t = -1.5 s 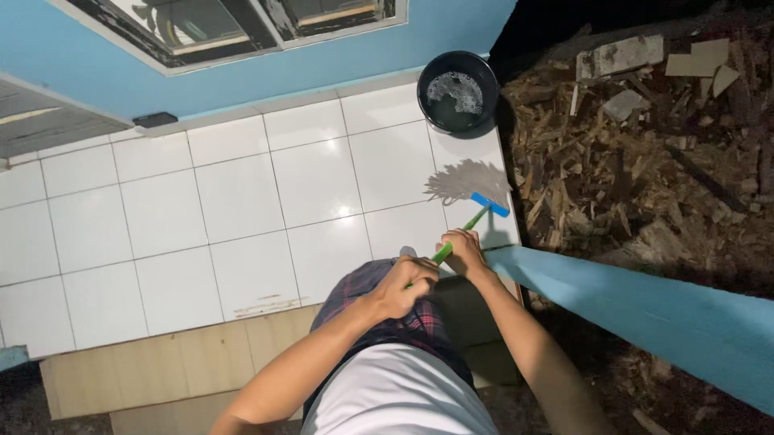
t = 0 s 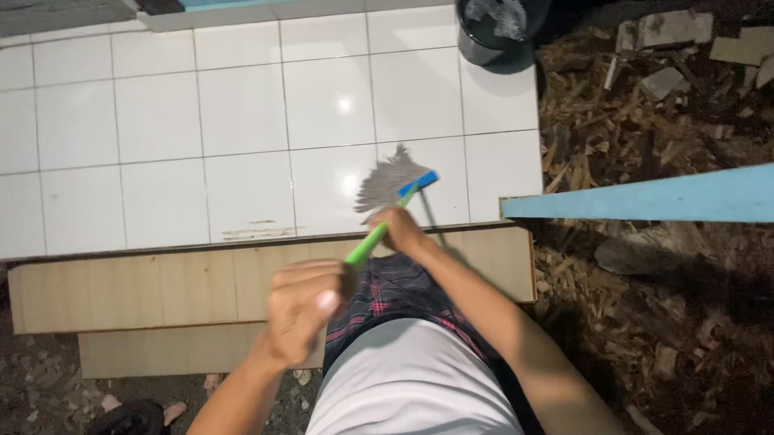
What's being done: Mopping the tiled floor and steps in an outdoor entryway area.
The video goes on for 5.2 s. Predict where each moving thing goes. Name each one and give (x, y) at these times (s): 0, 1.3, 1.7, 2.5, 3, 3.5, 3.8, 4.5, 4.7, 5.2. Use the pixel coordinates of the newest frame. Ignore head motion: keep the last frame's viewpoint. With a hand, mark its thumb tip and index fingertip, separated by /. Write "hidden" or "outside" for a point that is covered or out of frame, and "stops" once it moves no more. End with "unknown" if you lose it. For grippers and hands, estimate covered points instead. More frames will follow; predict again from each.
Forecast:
string mop with green handle and blue head: (405, 199) (375, 235) (454, 245) (473, 264) (414, 220) (422, 242) (403, 231) (421, 241) (438, 228) (435, 236)
left hand: (328, 293)/(322, 315) (341, 387)/(315, 385) (439, 392)/(409, 377) (250, 381)/(262, 391) (300, 328)/(294, 340) (356, 373)/(336, 361) (315, 355)/(299, 352) (353, 392)/(336, 377) (360, 357)/(351, 349) (358, 353)/(344, 342)
right hand: (373, 227)/(378, 233) (356, 271)/(359, 271) (427, 263)/(443, 267) (422, 259)/(429, 264) (383, 220)/(392, 231) (398, 251)/(411, 256) (376, 245)/(386, 247) (397, 257)/(410, 264) (410, 242)/(422, 249) (402, 250)/(412, 253)

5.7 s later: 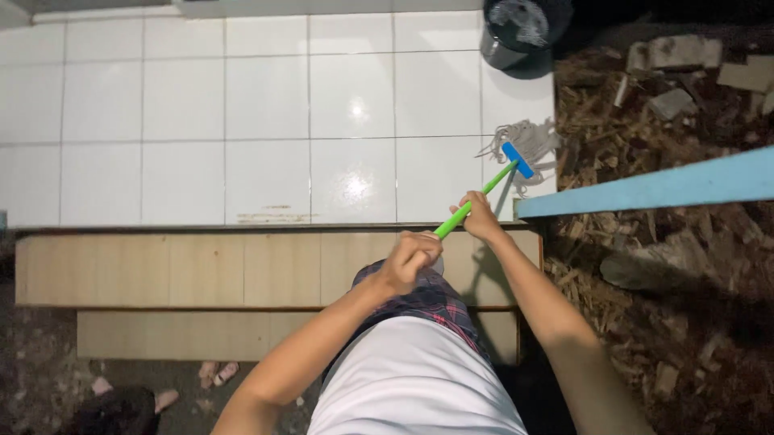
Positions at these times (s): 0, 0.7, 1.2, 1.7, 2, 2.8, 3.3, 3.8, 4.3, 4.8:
string mop with green handle and blue head: (493, 182) (222, 250) (231, 239) (391, 198) (455, 189) (244, 218) (216, 219) (316, 120) (399, 106) (274, 178)
left hand: (429, 261)/(419, 261) (250, 332)/(249, 345) (268, 348)/(259, 352) (367, 305)/(358, 303) (376, 228)/(390, 244) (255, 301)/(267, 308) (264, 301)/(260, 302) (349, 201)/(348, 203) (357, 168)/(351, 179) (275, 254)/(275, 268)
right hand: (451, 211)/(461, 205) (245, 290)/(248, 276) (267, 274)/(274, 269) (382, 236)/(391, 236) (437, 213)/(436, 200) (271, 253)/(275, 242) (270, 251)/(272, 249) (341, 164)/(344, 163) (373, 141)/(387, 148) (280, 221)/(293, 219)

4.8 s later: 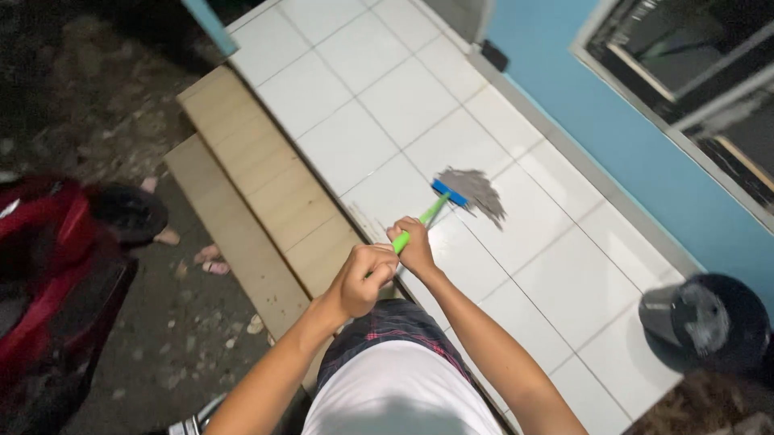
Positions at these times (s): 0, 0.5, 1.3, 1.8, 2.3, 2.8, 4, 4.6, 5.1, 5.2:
string mop with green handle and blue head: (432, 211) (290, 225) (163, 232) (141, 209) (215, 230) (232, 204) (228, 198) (209, 191) (204, 189) (197, 194)
left hand: (389, 273)/(376, 277) (281, 316)/(282, 322) (73, 312)/(94, 320) (79, 300)/(104, 310) (171, 283)/(191, 294) (253, 254)/(250, 256) (249, 237)/(247, 240) (232, 222)/(233, 226) (217, 238)/(214, 228) (205, 239)/(210, 240)
right hand: (391, 227)/(398, 235) (291, 265)/(301, 263) (197, 271)/(210, 264) (188, 250)/(199, 246) (241, 274)/(250, 268) (254, 248)/(253, 236) (248, 242)/(244, 230) (231, 230)/(214, 220) (235, 234)/(225, 227) (221, 234)/(225, 225)

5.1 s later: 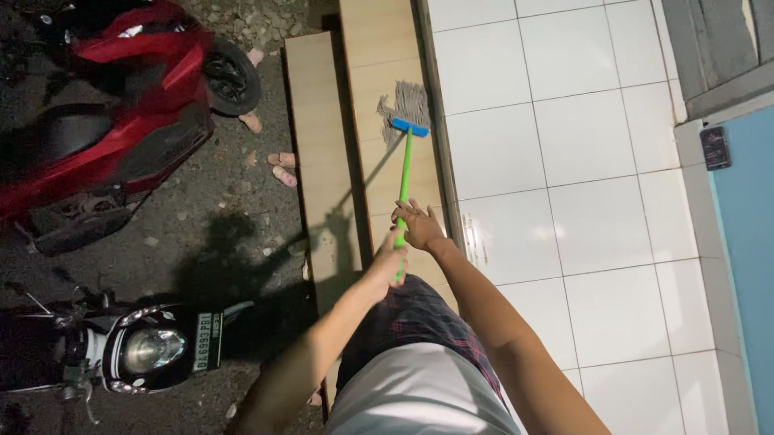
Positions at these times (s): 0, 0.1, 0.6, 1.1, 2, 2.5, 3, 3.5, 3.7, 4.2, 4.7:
string mop with green handle and blue head: (406, 172) (407, 184) (431, 215) (456, 297) (484, 276) (479, 313) (468, 263) (450, 203) (448, 174) (444, 98) (436, 54)
left hand: (404, 250)/(405, 234) (417, 268)/(421, 272) (422, 281)/(421, 279) (454, 319)/(439, 335) (509, 378)/(494, 378) (503, 369)/(485, 375) (487, 371)/(480, 372) (453, 267)/(445, 271) (442, 236)/(435, 239) (446, 153)/(441, 154) (447, 121)/(445, 125)
right hand: (404, 237)/(394, 220) (391, 229)/(398, 220) (402, 237)/(406, 237) (415, 295)/(421, 292) (446, 285)/(453, 285) (447, 321)/(453, 314) (443, 288)/(448, 286) (430, 251)/(437, 232) (434, 235)/(429, 206) (440, 161)/(434, 126) (449, 125)/(433, 88)

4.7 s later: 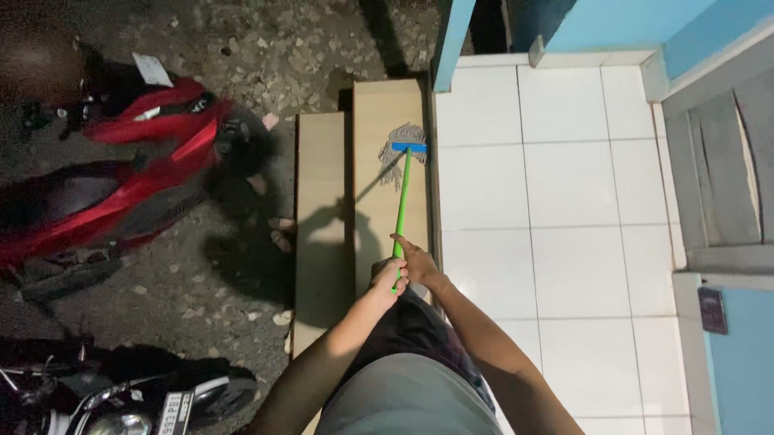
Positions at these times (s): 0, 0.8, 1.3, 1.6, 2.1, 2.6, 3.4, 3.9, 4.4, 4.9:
string mop with green handle and blue head: (403, 197) (400, 137) (404, 94) (408, 113) (419, 109) (395, 81) (416, 95) (411, 115) (404, 107) (393, 123)
left hand: (404, 260)/(401, 264) (402, 189)/(403, 192) (395, 147)/(404, 137) (397, 106)/(393, 124) (404, 105)/(393, 122) (324, 52)/(333, 78) (412, 128)/(406, 138) (417, 144)/(402, 157) (415, 158)/(407, 167) (403, 156)/(383, 175)
right hand: (403, 272)/(393, 232) (406, 208)/(404, 177) (380, 140)/(389, 140) (382, 149)/(390, 150) (396, 146)/(399, 144) (356, 120)/(362, 118) (402, 144)/(402, 142) (395, 156)/(402, 154) (393, 158)/(397, 154) (379, 169)/(388, 168)

